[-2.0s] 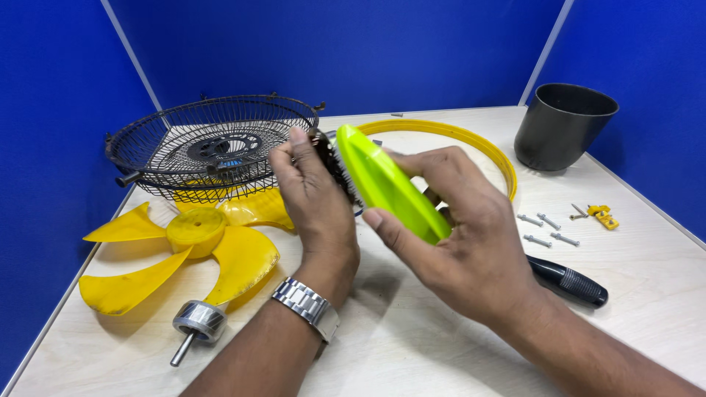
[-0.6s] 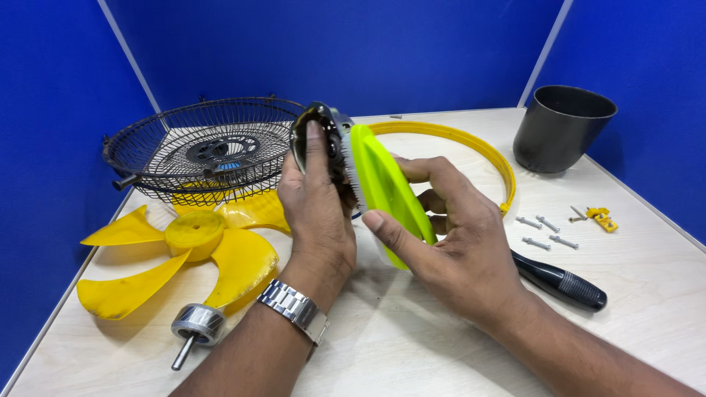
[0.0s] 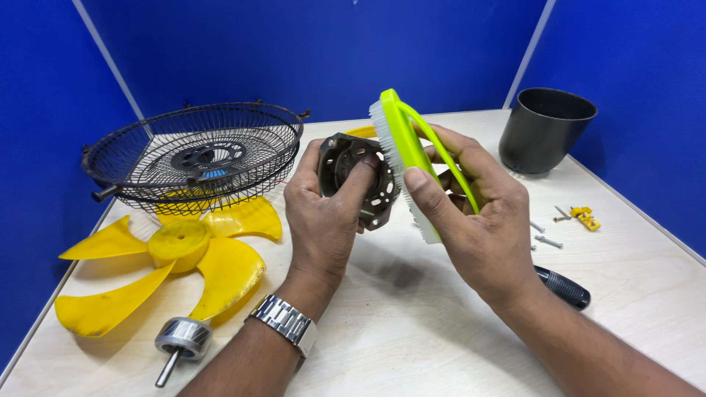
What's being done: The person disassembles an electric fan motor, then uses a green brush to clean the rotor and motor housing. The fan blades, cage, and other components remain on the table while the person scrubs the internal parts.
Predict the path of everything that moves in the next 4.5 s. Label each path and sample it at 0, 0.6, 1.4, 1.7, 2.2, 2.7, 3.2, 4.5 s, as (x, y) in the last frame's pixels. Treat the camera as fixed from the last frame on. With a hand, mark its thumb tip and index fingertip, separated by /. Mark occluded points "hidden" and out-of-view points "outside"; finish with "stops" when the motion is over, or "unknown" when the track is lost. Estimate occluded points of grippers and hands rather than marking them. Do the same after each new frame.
green scrub brush: (410, 161) (418, 138) (536, 105) (406, 151) (392, 166) (382, 189) (391, 174) (403, 176)
metal motor housing cover: (359, 180) (360, 175) (350, 168) (345, 175) (351, 202) (318, 190) (337, 186) (339, 171)
left hand: (370, 158)/(365, 153) (376, 165)/(363, 159) (371, 159)/(353, 151) (372, 163)/(351, 152) (371, 193)/(361, 178) (324, 164)/(320, 167) (342, 160)/(338, 158) (334, 147)/(327, 143)
right hand: (411, 180)/(421, 131) (422, 158)/(417, 125) (558, 95)/(542, 85) (410, 173)/(410, 142) (396, 179)/(399, 141) (385, 203)/(387, 170) (395, 194)/(396, 153) (394, 193)/(392, 147)

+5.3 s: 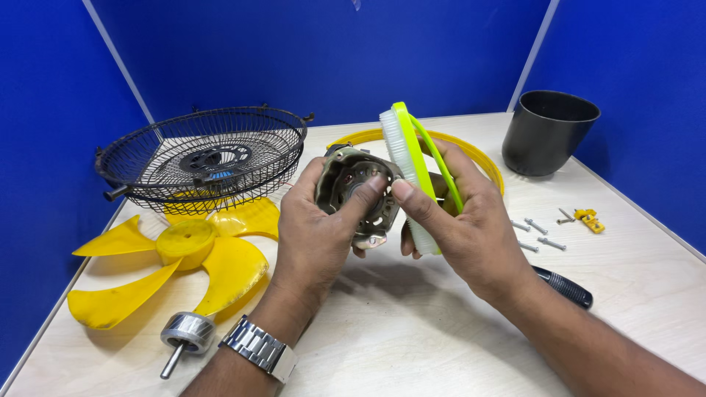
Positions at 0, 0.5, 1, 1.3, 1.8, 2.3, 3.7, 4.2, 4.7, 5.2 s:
green scrub brush: (411, 174) (360, 213) (408, 179) (366, 201) (401, 177) (417, 171) (376, 224) (409, 192) (387, 217) (376, 228)
metal motor housing cover: (357, 196) (303, 168) (347, 189) (306, 170) (342, 147) (354, 173) (344, 140) (349, 153) (330, 156) (311, 143)
left hand: (379, 181)/(366, 172) (280, 153)/(307, 155) (350, 154)/(350, 162) (290, 160)/(309, 158) (342, 154)/(341, 148) (382, 181)/(350, 150) (334, 157)/(352, 167) (378, 179)/(363, 152) (357, 161)/(358, 168) (309, 151)/(327, 147)
right hand: (400, 188)/(400, 142) (366, 236)/(366, 166) (421, 182)/(398, 134) (371, 227)/(375, 154) (408, 184)/(398, 130) (431, 174)/(408, 131) (371, 237)/(373, 181) (412, 203)/(399, 160) (382, 226)/(372, 168) (369, 240)/(366, 181)

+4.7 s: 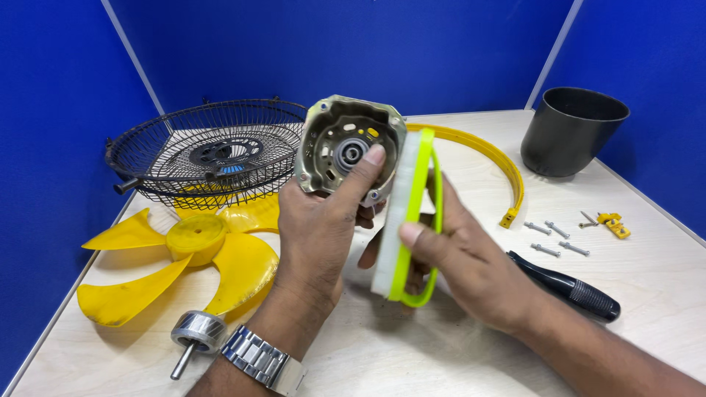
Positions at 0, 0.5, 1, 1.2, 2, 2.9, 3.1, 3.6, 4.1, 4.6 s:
green scrub brush: (408, 215) (396, 226) (428, 157) (406, 165) (395, 189) (383, 207) (382, 193) (390, 205) (393, 224) (443, 187)
metal motor housing cover: (351, 150) (333, 136) (326, 138) (329, 142) (335, 147) (339, 152) (342, 163) (328, 167) (341, 147) (359, 148)
left hand: (380, 155)/(379, 163) (330, 144)/(348, 140) (266, 135)/(330, 124) (275, 132)/(328, 126) (284, 134)/(344, 130) (284, 138)/(347, 136) (296, 129)/(361, 137) (285, 125)/(340, 139) (301, 141)/(343, 135) (361, 158)/(348, 109)
right hand: (404, 224)/(393, 163) (389, 238)/(386, 177) (413, 203)/(441, 143) (411, 219)/(424, 150) (401, 232)/(399, 160) (401, 258)/(379, 176) (400, 239)/(381, 159) (404, 247)/(388, 174) (424, 220)/(399, 179) (482, 158)/(417, 164)

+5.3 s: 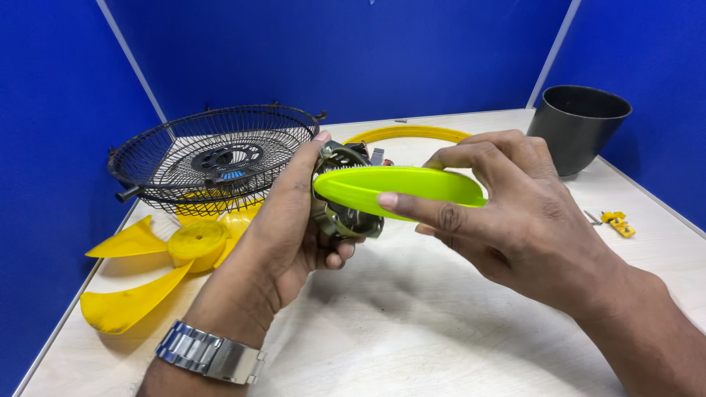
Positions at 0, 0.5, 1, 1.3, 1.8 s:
green scrub brush: (397, 190) (412, 185) (397, 188) (403, 216) (387, 240)
metal motor housing cover: (345, 193) (354, 212) (346, 196) (330, 183) (321, 174)
left hand: (318, 131)/(371, 183) (338, 149)/(376, 211) (318, 139)/(355, 181) (304, 131)/(341, 167) (268, 156)/(312, 178)
right hand: (426, 234)/(389, 208) (449, 216)/(401, 208) (430, 222)/(386, 187) (430, 239)/(394, 196) (431, 227)/(387, 236)

